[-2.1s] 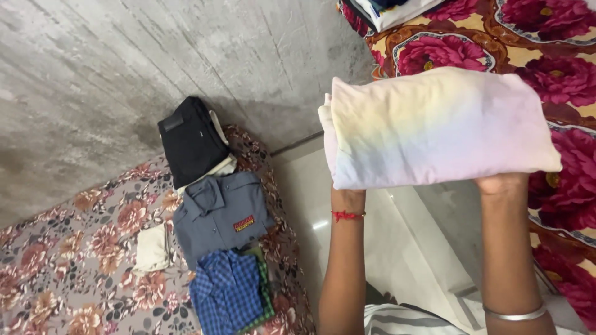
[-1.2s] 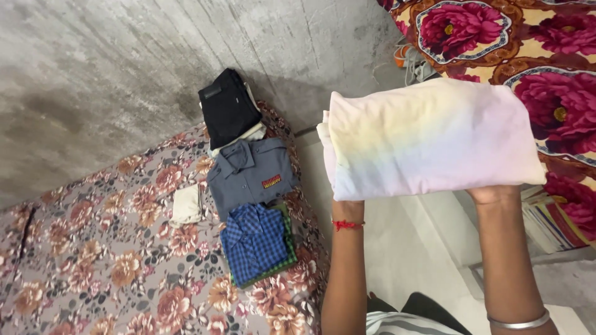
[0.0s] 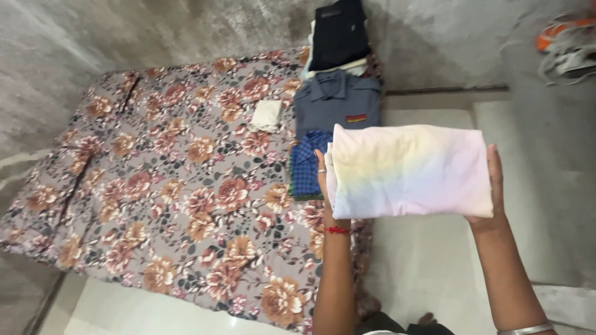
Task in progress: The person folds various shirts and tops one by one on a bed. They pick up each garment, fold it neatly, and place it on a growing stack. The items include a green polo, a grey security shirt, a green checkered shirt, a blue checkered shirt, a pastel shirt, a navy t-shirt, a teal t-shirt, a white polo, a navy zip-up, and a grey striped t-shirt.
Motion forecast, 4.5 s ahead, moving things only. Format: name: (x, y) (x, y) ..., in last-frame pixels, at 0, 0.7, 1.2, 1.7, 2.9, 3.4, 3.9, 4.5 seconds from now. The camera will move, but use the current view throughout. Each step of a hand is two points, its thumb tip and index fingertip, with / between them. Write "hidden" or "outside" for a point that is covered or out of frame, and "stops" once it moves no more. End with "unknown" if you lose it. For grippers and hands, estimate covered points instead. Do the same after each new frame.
pastel tie-dye shirt: (410, 171) (311, 196) (315, 212) (307, 215) (307, 215) (307, 215) (307, 215) hidden
left hand: (316, 151)/(343, 136) (281, 188)/(288, 187) (290, 205)/(293, 210) (311, 207)/(304, 193) (345, 151)/(340, 125) (443, 93)/(442, 62) (486, 29)/outside outside
right hand: (495, 146)/(459, 135) (338, 185)/(334, 187) (338, 208)/(337, 208) (319, 215)/(324, 195) (352, 148)/(353, 126) (453, 94)/(457, 64) (506, 24)/outside outside

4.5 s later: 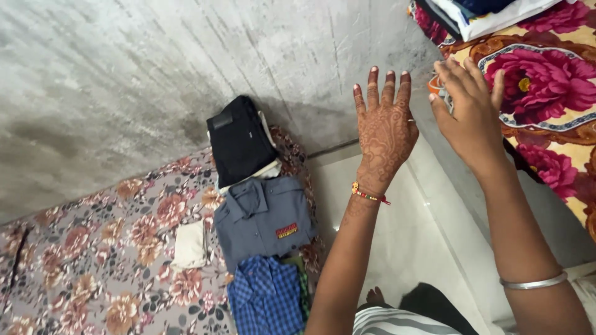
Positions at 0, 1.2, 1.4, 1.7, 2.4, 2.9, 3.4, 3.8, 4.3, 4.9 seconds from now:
navy printed t-shirt: (484, 6) (484, 6) (484, 6) (449, 4) (445, 22) (446, 27) (448, 29) (443, 20) (440, 24) (433, 22)
left hand: (402, 113)/(403, 72) outside (452, 32)/outside (442, 31)/(462, 1) outside outside (425, 4)/outside outside outside outside
right hand: (431, 99)/(438, 63) outside (475, 4)/outside (482, 4)/(496, 5) (469, 17)/(478, 21) (467, 27)/(482, 25) (464, 28)/(484, 21) (459, 15)/outside (436, 14)/outside (457, 15)/outside

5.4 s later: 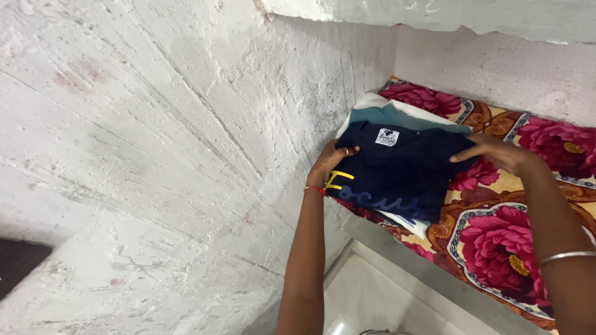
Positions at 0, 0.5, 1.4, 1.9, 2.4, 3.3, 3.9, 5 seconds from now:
navy printed t-shirt: (396, 170) (416, 173) (482, 211) (551, 305) outside hidden hidden hidden
left hand: (358, 152)/(354, 142) (367, 154)/(371, 148) (383, 198)/(381, 192) (416, 286)/(417, 280) outside unknown
right hand: (456, 162)/(472, 135) (460, 162)/(455, 154) (570, 195)/(547, 180) outside outside outside unknown

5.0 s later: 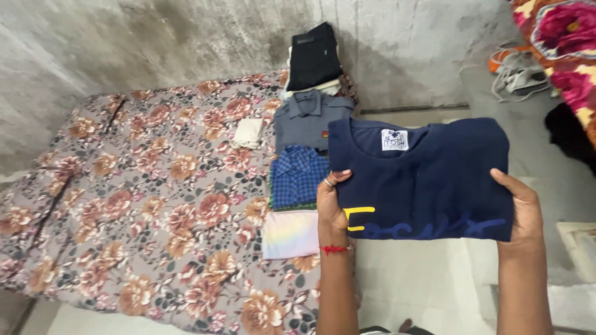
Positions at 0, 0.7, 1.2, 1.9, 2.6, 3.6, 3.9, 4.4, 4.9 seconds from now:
navy printed t-shirt: (421, 180) (294, 209) (295, 216) (288, 225) (288, 225) (288, 225) (288, 225) hidden hidden
left hand: (345, 176)/(348, 167) (267, 211)/(268, 203) (276, 216)/(275, 215) (299, 225)/(289, 212) (293, 188)/(283, 166) (427, 93)/(419, 65) (448, 57)/(444, 28) outside outside
right hand: (494, 174)/(484, 165) (333, 201)/(326, 203) (322, 214)/(325, 212) (306, 235)/(306, 216) (295, 190)/(294, 171) (428, 90)/(429, 62) (449, 53)/(453, 26) outside outside

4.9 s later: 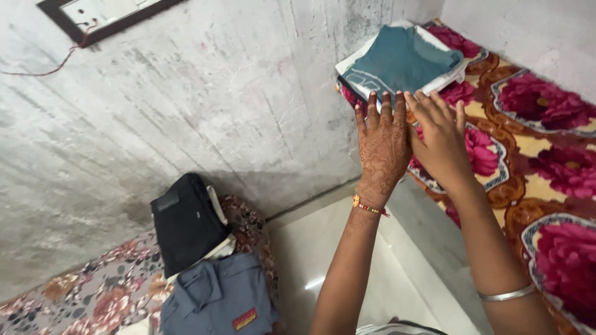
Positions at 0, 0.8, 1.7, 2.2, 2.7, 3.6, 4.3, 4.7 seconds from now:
teal printed t-shirt: (400, 63) (400, 63) (387, 99) (398, 119) (411, 110) (391, 174) (446, 311) outside
left hand: (408, 125)/(398, 95) (404, 83)/(401, 54) (399, 114)/(400, 105) (370, 94)/(363, 86) (354, 80)/(373, 82) (342, 153)/(365, 147) (359, 280)/(386, 263) outside
right hand: (409, 129)/(408, 94) (408, 86)/(412, 59) (435, 92)/(410, 96) (448, 105)/(426, 103) (468, 88)/(439, 86) unknown

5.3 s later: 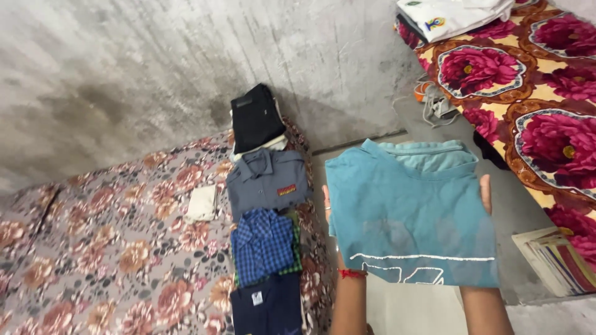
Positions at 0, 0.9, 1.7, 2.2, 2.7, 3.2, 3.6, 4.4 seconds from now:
teal printed t-shirt: (411, 214) (371, 321) (253, 320) (269, 307) (265, 303) (253, 315) stops
left hand: (339, 190)/(358, 180) (283, 296)/(301, 288) (207, 300)/(218, 294) (236, 296)/(247, 294) (242, 314)/(232, 304) (245, 298)/(236, 281) (226, 295)/(220, 276) (327, 289)/(316, 260)

